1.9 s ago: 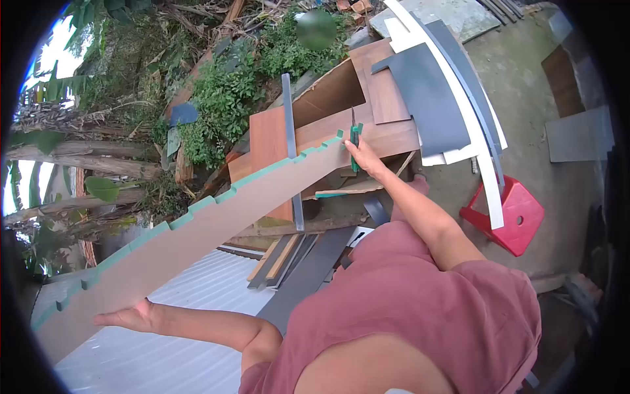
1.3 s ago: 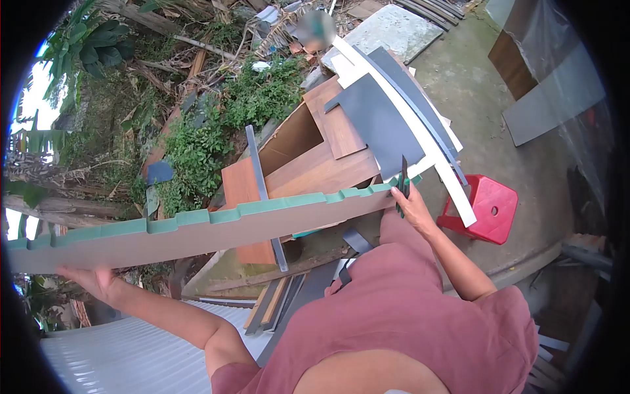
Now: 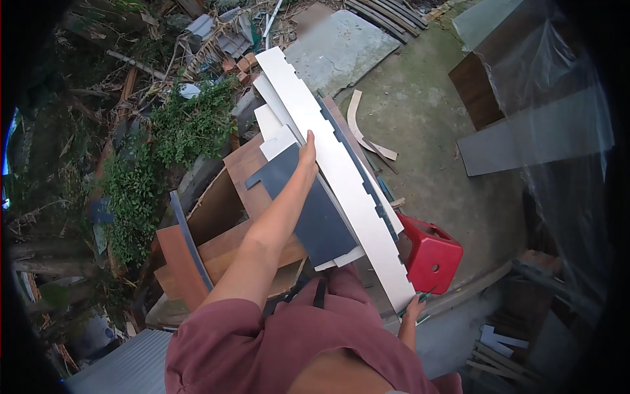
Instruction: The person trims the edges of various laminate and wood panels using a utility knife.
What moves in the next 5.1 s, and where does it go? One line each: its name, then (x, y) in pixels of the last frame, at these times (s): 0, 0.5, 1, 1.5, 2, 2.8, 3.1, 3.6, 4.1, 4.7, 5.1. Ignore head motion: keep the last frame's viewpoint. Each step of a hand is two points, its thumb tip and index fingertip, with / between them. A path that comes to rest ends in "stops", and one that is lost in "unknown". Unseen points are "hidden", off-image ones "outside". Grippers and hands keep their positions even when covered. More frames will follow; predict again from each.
green and black utility knife: (421, 298) (409, 281) (388, 254) (337, 292) (333, 294) (327, 298) (265, 314) outside outside outside outside
long white notched panel: (343, 175) (303, 191) stops
narrow dark gray strip: (191, 241) (191, 241) (191, 241) (191, 241) (191, 241) (182, 371) (185, 386) (190, 358) (202, 360) (205, 365) (182, 324)
left hand: (310, 130)/(319, 138) (300, 246)/(305, 246) outside (270, 358)/(274, 358) (226, 327)/(232, 316) outside outside outside outside stops
right hand: (417, 294)/(421, 297) (430, 289)/(436, 288) (375, 258)/(386, 250) (334, 299)/(343, 295) (380, 312)/(388, 313) (324, 304)/(333, 302) (266, 323)/(268, 309) outside outside outside outside

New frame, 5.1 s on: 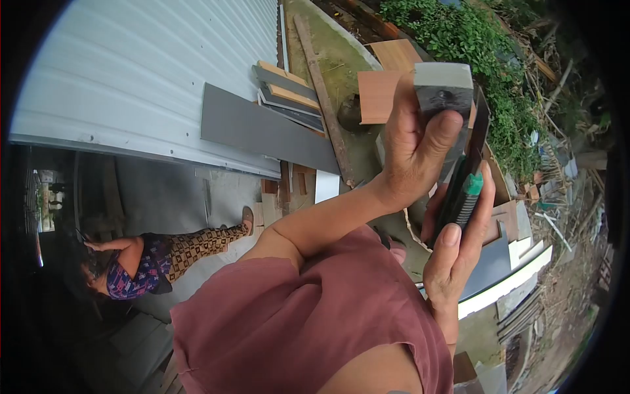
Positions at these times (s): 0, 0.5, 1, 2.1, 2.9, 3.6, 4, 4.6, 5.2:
green and black utility knife: (471, 185) (463, 180) (460, 184) (462, 199) (471, 210) (472, 219) (463, 232) (459, 223) (464, 226)
narrow dark gray strip: (448, 123) (474, 113) (474, 113) (472, 113) (473, 116) (476, 126) (396, 135) (377, 153) (386, 150)
left hand: (442, 121)/(443, 83) (438, 118)/(422, 83) (455, 127)/(436, 84) (472, 138)/(449, 94) (492, 156)/(470, 103) (491, 179)/(476, 125) (360, 147)/(363, 123) (346, 161)/(341, 143) (357, 155)/(358, 138)
right hand: (450, 219)/(467, 164) (449, 212)/(474, 168) (442, 212)/(464, 170) (452, 223)/(474, 185) (462, 234)/(479, 196) (461, 245)/(481, 205) (452, 257)/(474, 219) (448, 247)/(468, 212) (453, 249)/(473, 215)

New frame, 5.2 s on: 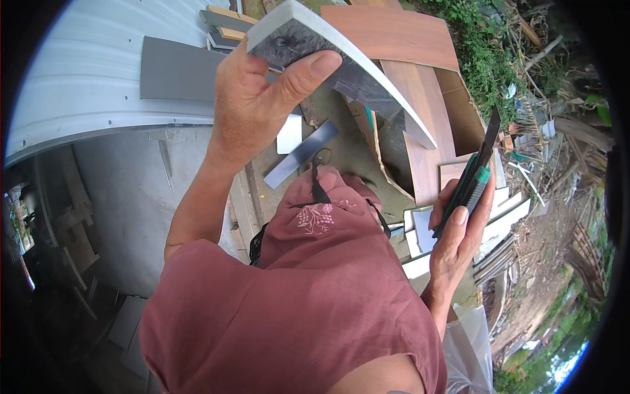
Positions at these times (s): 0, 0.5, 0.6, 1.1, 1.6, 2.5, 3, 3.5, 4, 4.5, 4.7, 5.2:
green and black utility knife: (476, 175) (476, 178) (478, 180) (492, 207) (522, 230) (514, 187) (483, 161) (446, 160) (433, 161) (441, 182) (449, 187) (583, 231)
narrow dark gray strip: (359, 77) (372, 71) (380, 65) (513, 90) (565, 212) (554, 184) (529, 147) (499, 138) (503, 143) (545, 142) (579, 173) (592, 230)
left hand: (328, 61)/(327, 41) (320, 47)/(314, 25) (314, 26)/(312, 14) outside unknown
right hand: (468, 206)/(482, 161) (465, 208)/(480, 164) (466, 210)/(483, 167) (483, 225)/(500, 200) (471, 289)/(549, 216) (485, 216)/(530, 189) (475, 178)/(487, 161) (443, 167)/(449, 159) (431, 168)/(435, 161) (438, 187)/(444, 181) (445, 193)/(450, 185) (534, 265)/(596, 236)

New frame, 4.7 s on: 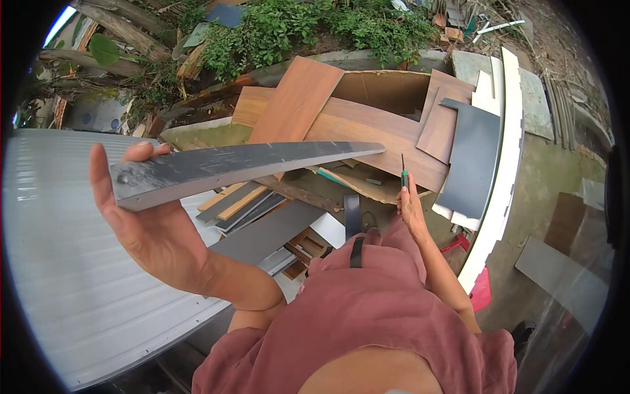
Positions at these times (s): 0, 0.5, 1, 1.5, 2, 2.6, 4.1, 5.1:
green and black utility knife: (405, 177) (222, 266) (271, 222) (303, 205) (360, 150) (388, 146) (181, 262) (349, 165)
narrow dark gray strip: (256, 161) (238, 232) (279, 199) (298, 173) (310, 136) (320, 120) (208, 228) (299, 163)
left hand: (100, 213)/(104, 149) (126, 298)/(140, 223) (121, 285)/(140, 215) (116, 273)/(145, 206) (101, 181)/(140, 154) (117, 106)/(148, 112) (116, 264)/(128, 233) (110, 224)/(141, 200)
right hand: (403, 189)/(407, 173) (266, 303)/(218, 253) (301, 261)/(282, 207) (328, 239)/(316, 188) (368, 171)/(365, 142) (390, 157)/(392, 143) (223, 291)/(179, 249) (357, 186)/(355, 156)

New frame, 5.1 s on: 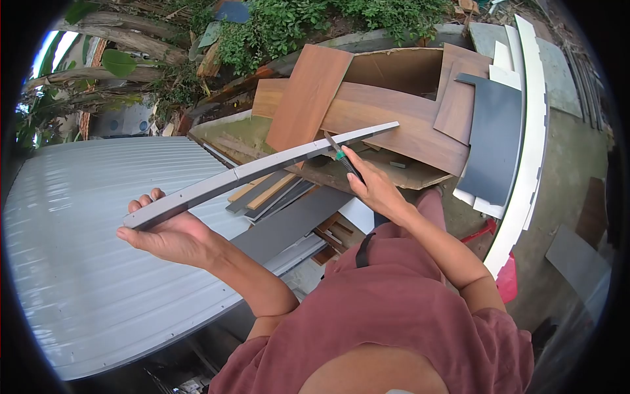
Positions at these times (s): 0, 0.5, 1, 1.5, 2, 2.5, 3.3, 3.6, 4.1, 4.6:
green and black utility knife: (342, 156) (354, 141) (408, 134) (425, 140) (170, 262) (250, 215) (391, 138) (412, 139) (362, 138) (393, 196)
narrow dark gray strip: (271, 164) (291, 138) (297, 129) (258, 141) (179, 247) (212, 223) (286, 149) (295, 139) (271, 169) (270, 150)
left hand: (114, 233)/(138, 211) (112, 199)/(135, 190) (114, 176)/(134, 175) (106, 216)/(122, 173) (128, 282)/(136, 252) (124, 273)/(146, 247) (112, 219)/(131, 200) (108, 194)/(125, 187) (119, 238)/(138, 214) (127, 135)/(161, 90)
right hand: (351, 177)/(347, 147) (365, 162)/(357, 134) (411, 143)/(411, 129) (426, 151)/(431, 139) (211, 290)/(161, 252) (276, 247)/(254, 204) (396, 150)/(395, 132) (414, 145)/(415, 132) (360, 155)/(364, 136) (381, 211)/(386, 196)

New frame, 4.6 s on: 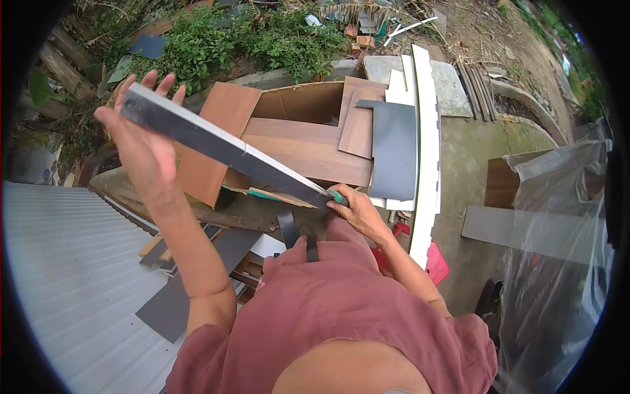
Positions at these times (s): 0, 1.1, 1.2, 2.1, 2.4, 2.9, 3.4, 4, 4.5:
green and black utility knife: (335, 195) (423, 136) (423, 136) (347, 235) (341, 237) (344, 238) (340, 241) (356, 229) (366, 210)
narrow dark gray strip: (236, 156) (416, 130) (416, 130) (416, 144) stops
short dark gray panel: (287, 228) (287, 228) (287, 228) (287, 228) (287, 228) (287, 234) (287, 240) (241, 272) (184, 209)
left hand: (98, 113)/(139, 77) (295, 281)/(296, 285) (298, 283)/(299, 287) (257, 252)/(256, 254) (273, 237)/(271, 239) (282, 219)/(279, 220) (280, 226)/(274, 225) (224, 294)/(218, 296) (105, 267)/(104, 257)
right hand: (327, 209)/(327, 197) (417, 133)/(423, 135) (416, 134)/(422, 136) (344, 241)/(348, 236) (337, 241)/(342, 239) (339, 242)/(344, 242) (335, 246)/(339, 244) (357, 236)/(360, 229) (370, 220)/(369, 210)

